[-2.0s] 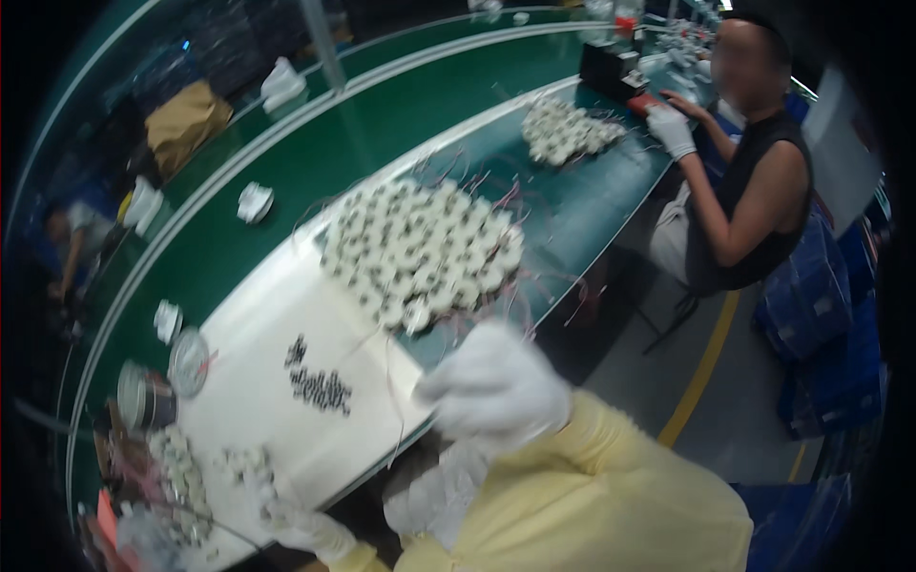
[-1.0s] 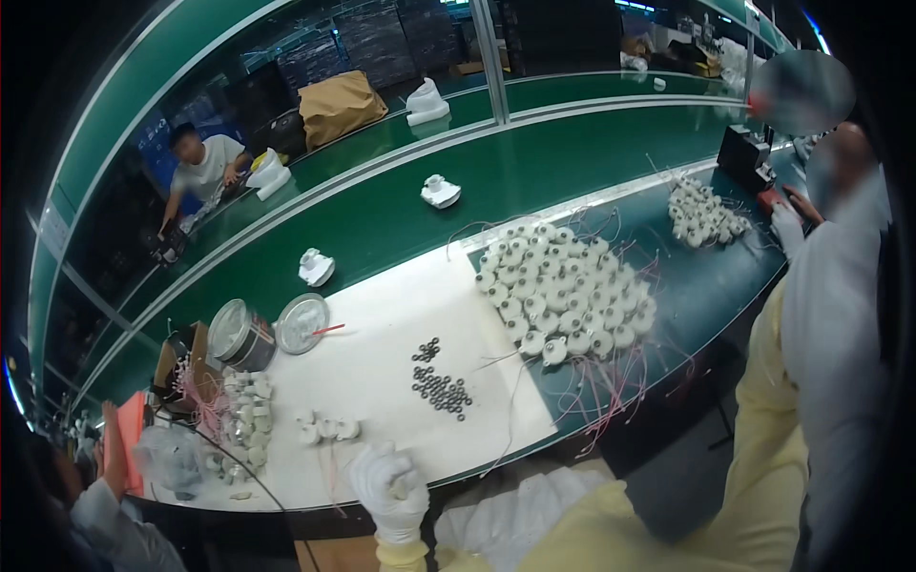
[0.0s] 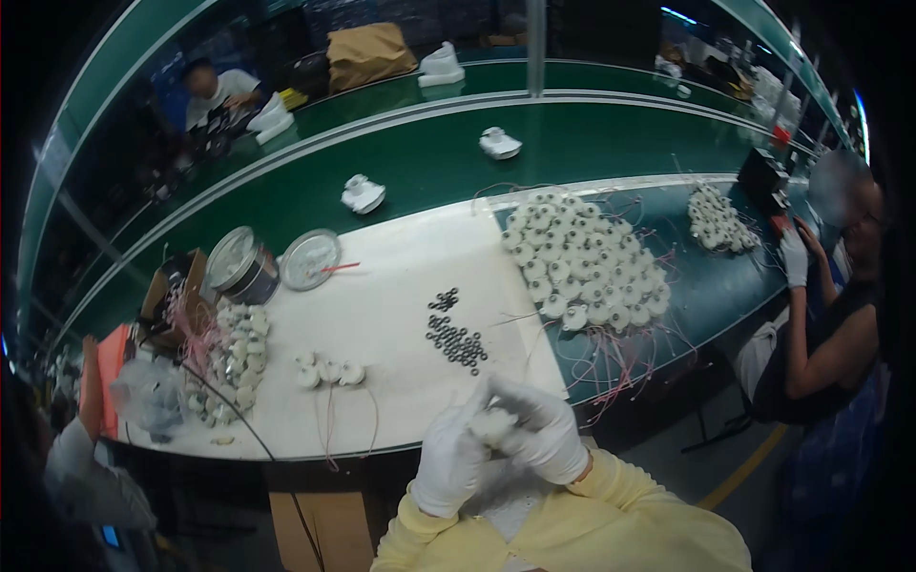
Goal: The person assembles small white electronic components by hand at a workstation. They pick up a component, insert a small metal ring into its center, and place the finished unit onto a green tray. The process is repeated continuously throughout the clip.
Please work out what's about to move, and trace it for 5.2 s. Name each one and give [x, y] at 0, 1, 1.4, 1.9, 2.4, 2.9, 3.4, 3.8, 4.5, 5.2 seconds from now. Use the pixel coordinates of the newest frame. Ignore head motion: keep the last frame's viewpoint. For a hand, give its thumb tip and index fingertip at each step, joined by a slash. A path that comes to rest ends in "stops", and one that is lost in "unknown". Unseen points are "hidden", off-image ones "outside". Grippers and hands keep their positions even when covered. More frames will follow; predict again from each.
white round motor with wires: [492, 425] [627, 335] [511, 368] [516, 347] [503, 363] [504, 363] [498, 354] [509, 365] [552, 319] [669, 208]
white round motor with wires: [352, 375] hidden hidden [406, 387] [407, 386] [408, 386] [409, 387] [410, 389] [395, 395] [381, 401]
small dark metal ring: hidden hidden hidden hidden hidden hidden hidden hidden [551, 310] [666, 203]
left hand: [480, 435]/[479, 376] [351, 367]/[345, 358] [399, 383]/[391, 373] [411, 386]/[397, 370] [412, 388]/[399, 376] [413, 389]/[399, 376] [414, 390]/[401, 378] [413, 390]/[400, 377] [406, 393]/[393, 379] [388, 400]/[377, 381]
right hand: [498, 433]/[485, 378] [641, 321]/[606, 307] [515, 371]/[510, 352] [518, 349]/[507, 334] [518, 368]/[498, 351] [509, 365]/[498, 351] [511, 357]/[497, 341] [522, 366]/[510, 355] [570, 300]/[533, 317] [662, 183]/[652, 199]

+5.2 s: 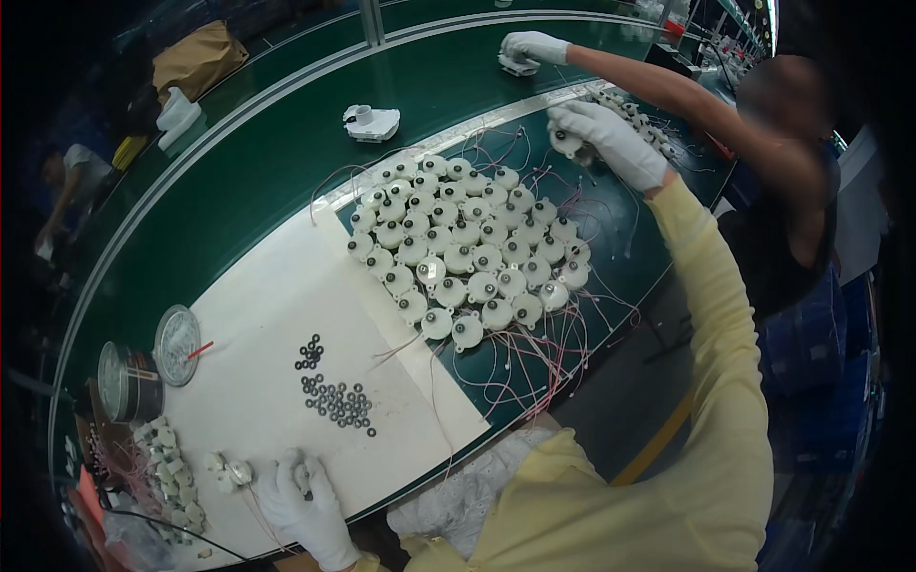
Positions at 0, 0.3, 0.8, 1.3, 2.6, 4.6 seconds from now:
white round motor with wires: [567, 140] [492, 154] [485, 169] [487, 173] [487, 173] hidden
white round motor with wires: [302, 478] [300, 489] [300, 492] [301, 492] [301, 489] [418, 410]
white round motor with wires: [240, 472] [240, 472] [240, 472] [240, 472] [240, 472] [291, 495]
small dark metal ring: [561, 134] [488, 156] [480, 168] [483, 173] hidden hidden
left hand: [309, 469]/[289, 457] [304, 471]/[286, 462] [304, 467]/[287, 461] [304, 468]/[286, 460] [303, 468]/[288, 460] [300, 480]/[281, 480]
right hand: [550, 109]/[540, 131] [475, 136]/[481, 144] [475, 157]/[474, 156] [495, 148]/[516, 150] [492, 153]/[478, 143] [415, 418]/[402, 400]

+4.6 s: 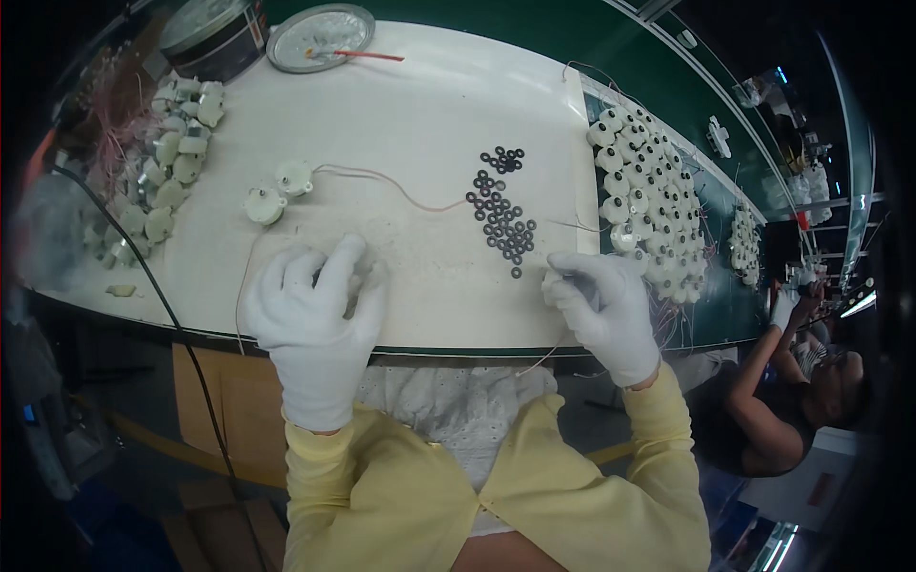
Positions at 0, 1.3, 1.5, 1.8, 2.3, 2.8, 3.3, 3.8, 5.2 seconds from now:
white round motor with wires: [555, 287] [531, 313] [571, 284] [627, 310] [745, 242] [682, 152] [664, 165] [674, 159] [674, 159]
white round motor with wires: [359, 276] [361, 296] [355, 297] [345, 296] [325, 294] [325, 300] hidden hidden [578, 310]
white round motor with wires: [293, 177] [293, 177] [293, 177] [293, 177] [293, 177] [293, 177] [293, 177] [293, 177] [346, 183]
small dark metal ring: hidden hidden [558, 275] [623, 305] [663, 202] [676, 148] [659, 160] [698, 155] hidden
left hand: [370, 267]/[356, 250] [375, 274]/[359, 273] [379, 270]/[362, 272] [364, 275]/[350, 273] [336, 268]/[328, 271] [338, 262]/[330, 258] [338, 258]/[335, 254] [298, 305]/[282, 273] [350, 195]/[346, 162]
right hand: [550, 291]/[556, 268] [532, 319]/[540, 294] [587, 280]/[571, 264] [665, 282]/[605, 285] [757, 235]/[730, 232] [690, 145]/[677, 142] [667, 155]/[661, 154] [726, 166]/[723, 167] [559, 312]/[562, 278]

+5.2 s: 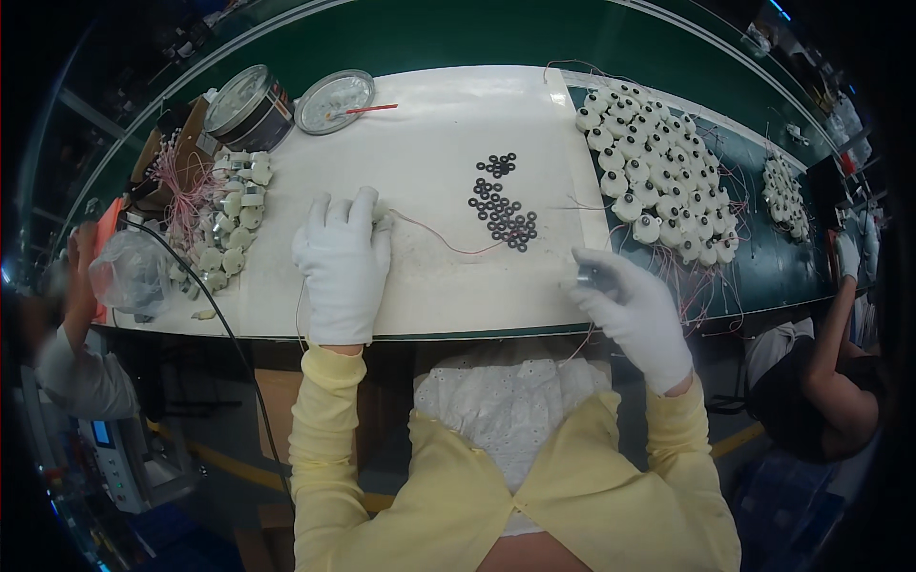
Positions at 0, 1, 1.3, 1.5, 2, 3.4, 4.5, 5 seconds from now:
white round motor with wires: [590, 285] [562, 258] [558, 250] [553, 252] [560, 270] [709, 123] [704, 123] hidden
white round motor with wires: [378, 213] [393, 299] [394, 297] [395, 298] [395, 301] [385, 296] [378, 287] hidden
left hand: [381, 221]/[370, 195] [406, 297]/[404, 275] [407, 295]/[405, 275] [408, 295]/[405, 275] [407, 295]/[405, 276] [377, 283]/[385, 271] [380, 271]/[377, 270] [372, 280]/[371, 268]
right hand: [575, 291]/[577, 261] [562, 262]/[549, 235] [561, 257]/[538, 237] [563, 255]/[536, 239] [573, 269]/[554, 255] [708, 101]/[701, 115] [681, 74]/[681, 75] [740, 459]/[744, 436]

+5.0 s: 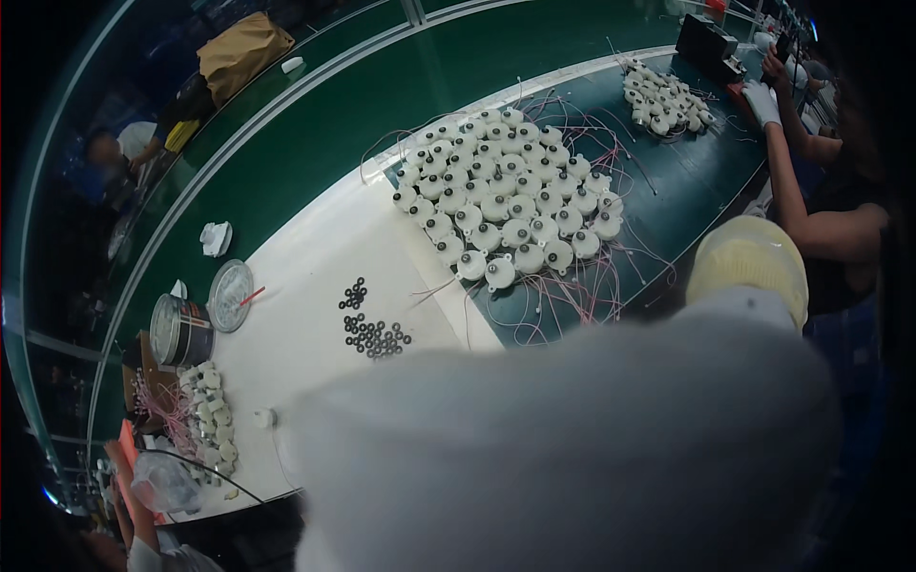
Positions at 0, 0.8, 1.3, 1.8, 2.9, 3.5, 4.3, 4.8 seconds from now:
white round motor with wires: hidden hidden [468, 430] [539, 398] [448, 368] [440, 324] [426, 334] [457, 353]
white round motor with wires: [265, 419] [265, 419] [265, 419] [265, 419] [300, 424] stops
left hand: [320, 430]/[314, 424] [368, 486]/[362, 475] [479, 417]/[471, 411] [274, 416]/[248, 402] [314, 408]/[301, 406] [319, 409]/[305, 410] stops
right hand: [580, 536]/[532, 535] [555, 546]/[466, 503] [460, 370]/[434, 426] [532, 335]/[543, 386] [435, 379]/[442, 356] [438, 317]/[435, 306] [441, 334]/[417, 325] [468, 351]/[445, 343]

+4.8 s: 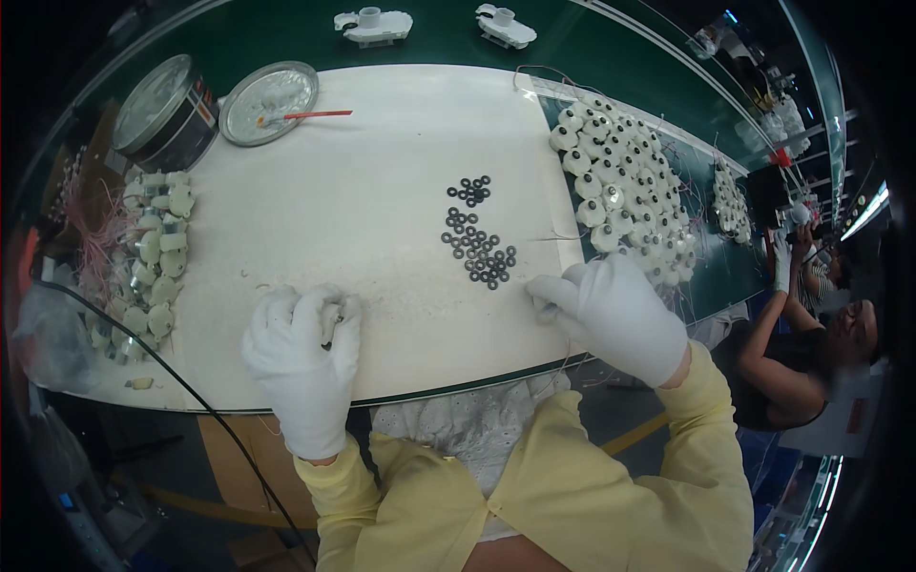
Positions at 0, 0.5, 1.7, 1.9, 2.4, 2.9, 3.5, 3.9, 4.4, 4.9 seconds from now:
white round motor with wires: [545, 306] [678, 284] [648, 150] [648, 152] hidden hidden hidden hidden hidden hidden
white round motor with wires: [329, 322] [419, 341] [376, 308] [383, 307] [513, 362] [612, 400] [636, 423] [634, 415] [626, 404] [619, 401]
bundle of white motors with pink wires: [140, 257] [140, 257] [140, 257] [140, 257] [140, 257] [140, 257] [146, 225] [156, 238] [182, 242] [224, 258]
small dark metal ring: hidden [680, 274] [644, 147] hidden hidden hidden hidden hidden hidden hidden
left hand: [343, 307]/[327, 299] [333, 306]/[320, 302] [301, 315]/[291, 307] [302, 313]/[294, 303] [572, 441]/[588, 418] [422, 283]/[405, 235] [87, 185]/[87, 210] [53, 180]/[80, 192] [104, 188]/[111, 189] [600, 540]/[626, 564]
right hand: [556, 309]/[539, 291] [709, 264]/[660, 261] [649, 142]/[651, 141] [655, 137]/[661, 139] [745, 300]/[704, 275] [636, 324]/[581, 361] [595, 328]/[543, 368] [591, 327]/[540, 373] [599, 333]/[547, 384] [594, 330]/[550, 386]

